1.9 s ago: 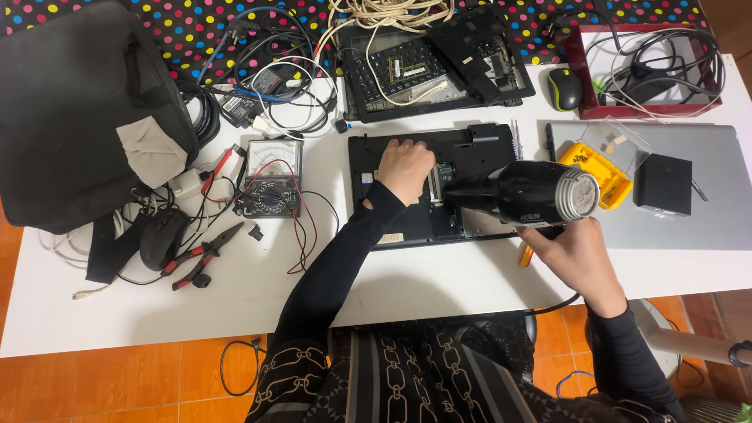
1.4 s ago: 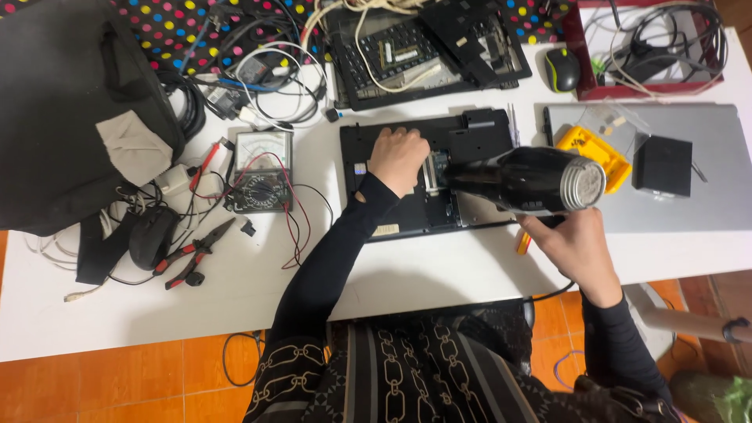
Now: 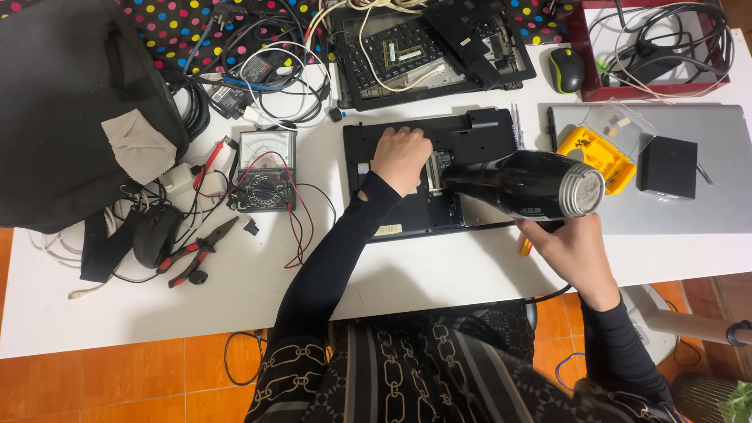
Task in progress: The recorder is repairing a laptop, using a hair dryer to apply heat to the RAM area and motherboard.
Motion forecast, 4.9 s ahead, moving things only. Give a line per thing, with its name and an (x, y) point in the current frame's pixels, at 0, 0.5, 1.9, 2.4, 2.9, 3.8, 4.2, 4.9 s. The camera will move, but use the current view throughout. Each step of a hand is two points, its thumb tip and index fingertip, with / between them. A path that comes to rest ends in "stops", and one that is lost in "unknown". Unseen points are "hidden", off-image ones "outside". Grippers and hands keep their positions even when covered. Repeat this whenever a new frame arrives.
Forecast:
black hair dryer: (535, 186) (534, 185) (525, 185) (517, 173) (512, 168) (512, 167) (510, 164) (529, 179)
right hand: (523, 223)/(527, 201) (520, 223)/(528, 200) (516, 222)/(522, 197) (509, 212)/(515, 197) (503, 206)/(506, 189) (504, 203)/(508, 188) (500, 201)/(505, 183) (516, 216)/(520, 194)

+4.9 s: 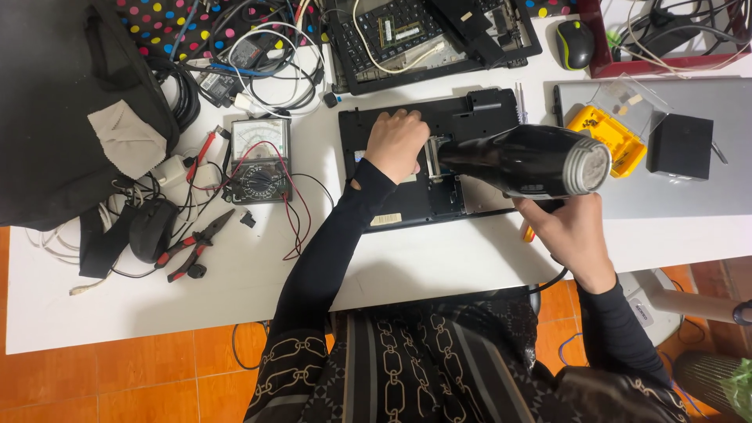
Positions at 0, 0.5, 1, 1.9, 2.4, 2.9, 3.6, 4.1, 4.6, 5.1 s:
black hair dryer: (536, 161) (542, 179) (530, 174) (525, 156) (518, 151) (519, 150) (524, 150) (532, 148) (533, 150) (525, 147)
right hand: (521, 200)/(525, 178) (524, 216)/(528, 193) (514, 210)/(522, 183) (509, 196)/(512, 181) (502, 187)/(510, 171) (504, 188)/(510, 175) (507, 190)/(512, 176) (510, 185)/(515, 167) stops

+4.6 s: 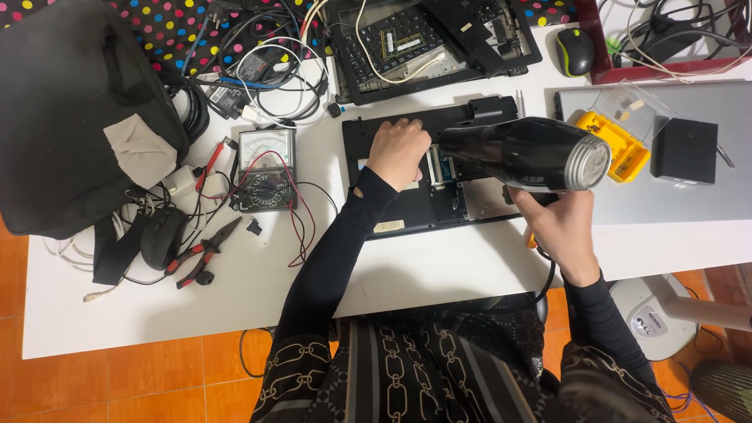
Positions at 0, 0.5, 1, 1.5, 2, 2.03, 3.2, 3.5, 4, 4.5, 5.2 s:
black hair dryer: (536, 154) (529, 150) (536, 151) (546, 154) (541, 156) (541, 155) (533, 158) (527, 154) (524, 159) (546, 188) (542, 167)
right hand: (514, 191)/(522, 171) (513, 189)/(516, 172) (516, 192)/(522, 172) (526, 192)/(534, 172) (524, 192)/(531, 172) (523, 192)/(530, 172) (517, 197)/(525, 181) (514, 194)/(517, 180) (515, 198)/(521, 180) (536, 227)/(543, 208) (528, 201)/(536, 183)

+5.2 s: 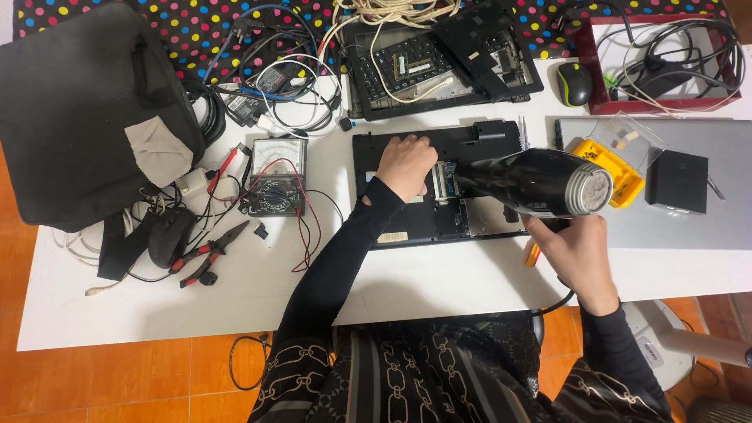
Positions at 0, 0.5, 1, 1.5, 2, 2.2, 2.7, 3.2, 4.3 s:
black hair dryer: (542, 183) (546, 177) (577, 144) (344, 86) (284, 5) (287, 18) (280, 28) (288, 40) (288, 40)
left hand: (417, 188)/(419, 171) (417, 199)/(420, 163) (528, 292)/(492, 226) (374, 183)/(356, 183) (320, 67)/(300, 79) (319, 69)/(299, 86) (308, 67)/(282, 76) (369, 154)/(353, 140) (358, 183)/(361, 169)
right hand: (528, 218)/(536, 201) (522, 205)/(532, 191) (530, 171)/(530, 174) (434, 226)/(439, 171) (468, 226)/(466, 190) (480, 226)/(474, 194) (505, 216)/(497, 191) (512, 209)/(515, 227) (494, 215)/(495, 207)

